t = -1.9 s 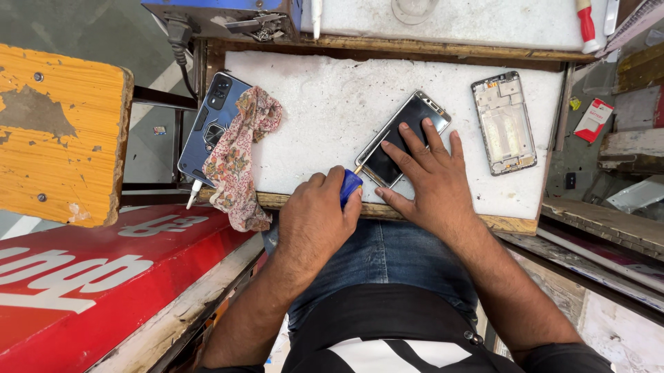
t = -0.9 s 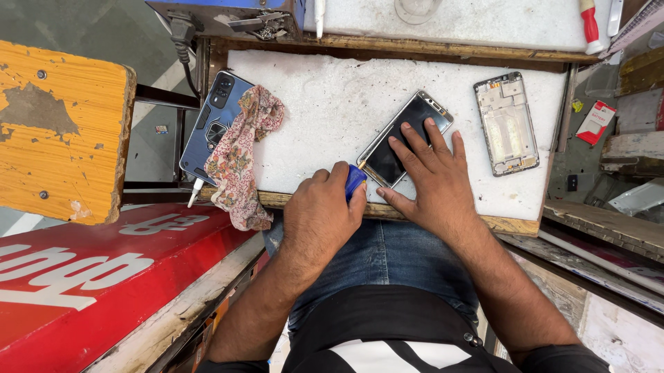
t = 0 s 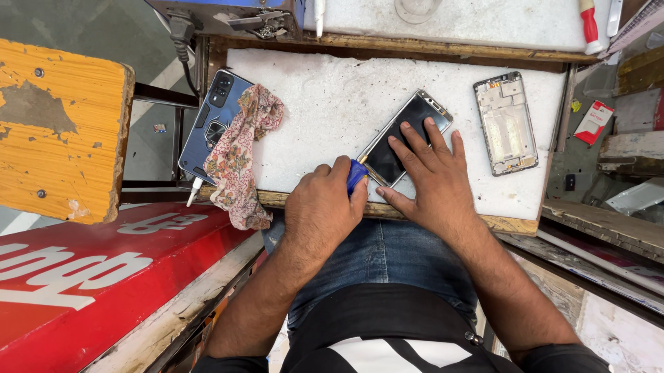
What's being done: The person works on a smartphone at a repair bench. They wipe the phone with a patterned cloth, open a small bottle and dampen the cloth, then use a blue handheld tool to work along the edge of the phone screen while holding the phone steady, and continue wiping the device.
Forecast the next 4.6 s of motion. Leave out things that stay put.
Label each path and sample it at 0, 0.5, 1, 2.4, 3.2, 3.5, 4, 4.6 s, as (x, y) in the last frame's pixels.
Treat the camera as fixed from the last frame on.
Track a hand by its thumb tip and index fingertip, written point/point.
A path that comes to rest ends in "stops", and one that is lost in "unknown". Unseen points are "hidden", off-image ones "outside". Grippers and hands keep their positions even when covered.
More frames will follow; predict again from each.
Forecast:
smartphone with black screen and silver edge: (405, 138) (406, 138) (404, 138) (409, 113) (386, 147) stops
blue handheld tool with thin metal rod: (354, 177) (356, 177) (359, 174) (310, 189) (321, 161) (323, 160) (327, 160) (331, 160)
left hand: (365, 185)/(345, 168) (368, 184)/(347, 170) (370, 180)/(348, 167) (317, 186)/(316, 164) (333, 169)/(320, 135) (335, 167)/(320, 135) (339, 167)/(323, 135) (343, 166)/(323, 136)
right hand: (378, 193)/(394, 142) (379, 192)/(394, 141) (379, 191)/(395, 139) (415, 118)/(404, 109) (401, 131)/(390, 120) (399, 131)/(388, 123) (398, 129)/(386, 122) (401, 128)/(392, 120)

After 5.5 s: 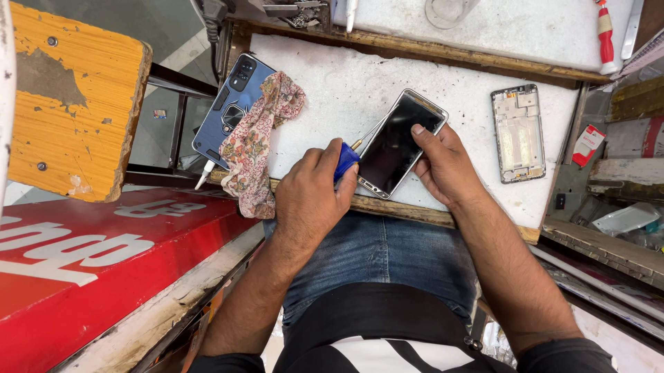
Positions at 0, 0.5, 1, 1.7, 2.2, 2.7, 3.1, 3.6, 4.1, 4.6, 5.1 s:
blue handheld tool with thin metal rod: (343, 162) (342, 166) (342, 167) (342, 167) (342, 164) (343, 163) (343, 162) (346, 158) (329, 186) stops

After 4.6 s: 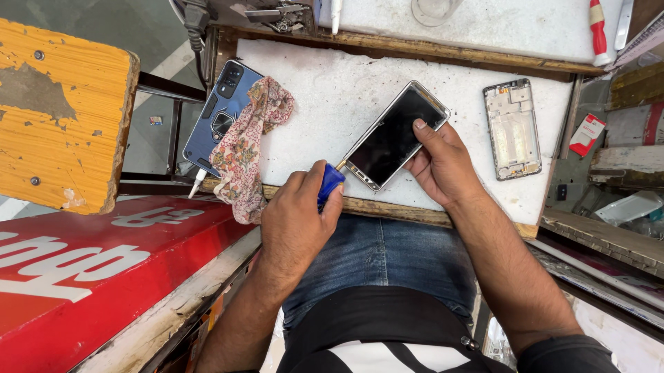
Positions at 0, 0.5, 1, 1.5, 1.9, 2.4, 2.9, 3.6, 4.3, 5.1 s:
smartphone with black screen and silver edge: (396, 136) (398, 134) (399, 133) (400, 131) (401, 131) (402, 131) (403, 130) stops
blue handheld tool with thin metal rod: (328, 184) (327, 186) (327, 187) (325, 187) (327, 189) (323, 191) (324, 191) (320, 190) (316, 194) (318, 195)
left hand: (341, 189)/(320, 160) (338, 191)/(317, 165) (340, 192)/(317, 165) (338, 193)/(315, 167) (338, 194)/(317, 166) (336, 197)/(313, 169) (336, 198)/(314, 170) (333, 196)/(312, 169) (328, 201)/(307, 173) (328, 202)/(308, 174)
right hand: (418, 121)/(403, 117) (421, 121)/(407, 116) (422, 119)/(409, 117) (423, 119)/(408, 116) (424, 119)/(409, 115) (427, 117)/(410, 117) (428, 116)/(410, 117) (428, 116)/(412, 112) stops

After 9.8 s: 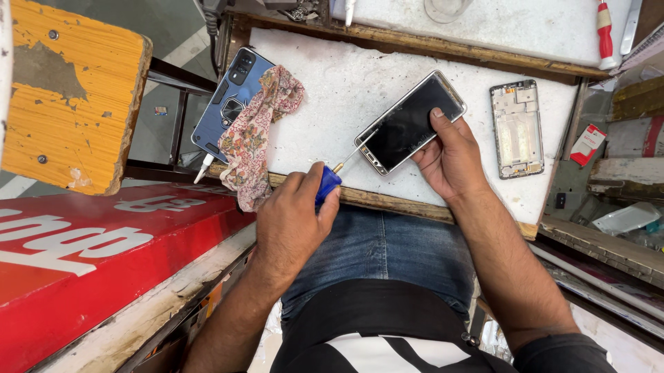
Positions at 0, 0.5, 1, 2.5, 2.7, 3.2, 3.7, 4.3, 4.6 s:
blue handheld tool with thin metal rod: (326, 184) (331, 182) (338, 175) (335, 177) (338, 179) (339, 178) (340, 178) (337, 166) (337, 166)
left hand: (337, 192)/(317, 164) (341, 187)/(321, 159) (348, 181)/(329, 152) (347, 184)/(329, 155) (348, 185)/(330, 156) (350, 184)/(333, 154) (349, 183)/(332, 154) (349, 174)/(330, 142) (350, 174)/(331, 144)
right hand: (437, 112)/(423, 107) (436, 113)/(421, 110) (432, 113)/(416, 109) (433, 118)/(418, 119) (433, 117)/(418, 119) (433, 117)/(418, 115) (432, 116)/(416, 112) stops

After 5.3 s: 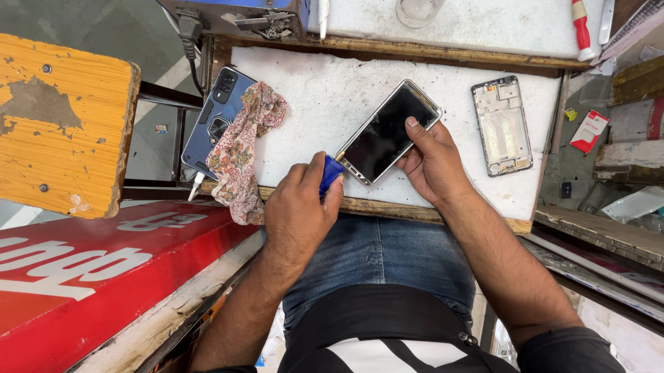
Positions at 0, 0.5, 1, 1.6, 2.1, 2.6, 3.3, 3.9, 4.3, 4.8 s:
smartphone with black screen and silver edge: (389, 133) (389, 132) (391, 132) (390, 132) (391, 133) (387, 142) (387, 142) (385, 147) (382, 149) (395, 152)
blue handheld tool with thin metal rod: (329, 175) (328, 177) (328, 179) (330, 174) (325, 171) (323, 168) (325, 166) (331, 161) (328, 159) (315, 174)
left hand: (342, 182)/(321, 154) (340, 184)/(318, 156) (339, 185)/(318, 159) (344, 181)/(323, 153) (336, 178)/(316, 148) (336, 175)/(319, 145) (338, 175)/(320, 145) (341, 169)/(324, 137) (340, 169)/(322, 137) (330, 178)/(315, 148)
right hand: (411, 118)/(398, 115) (413, 118)/(399, 115) (414, 117)/(400, 115) (413, 117)/(398, 114) (413, 118)/(399, 114) (407, 126)/(393, 120) (406, 127)/(393, 121) (402, 130)/(390, 123) (401, 131)/(390, 125) (399, 125)/(398, 100)

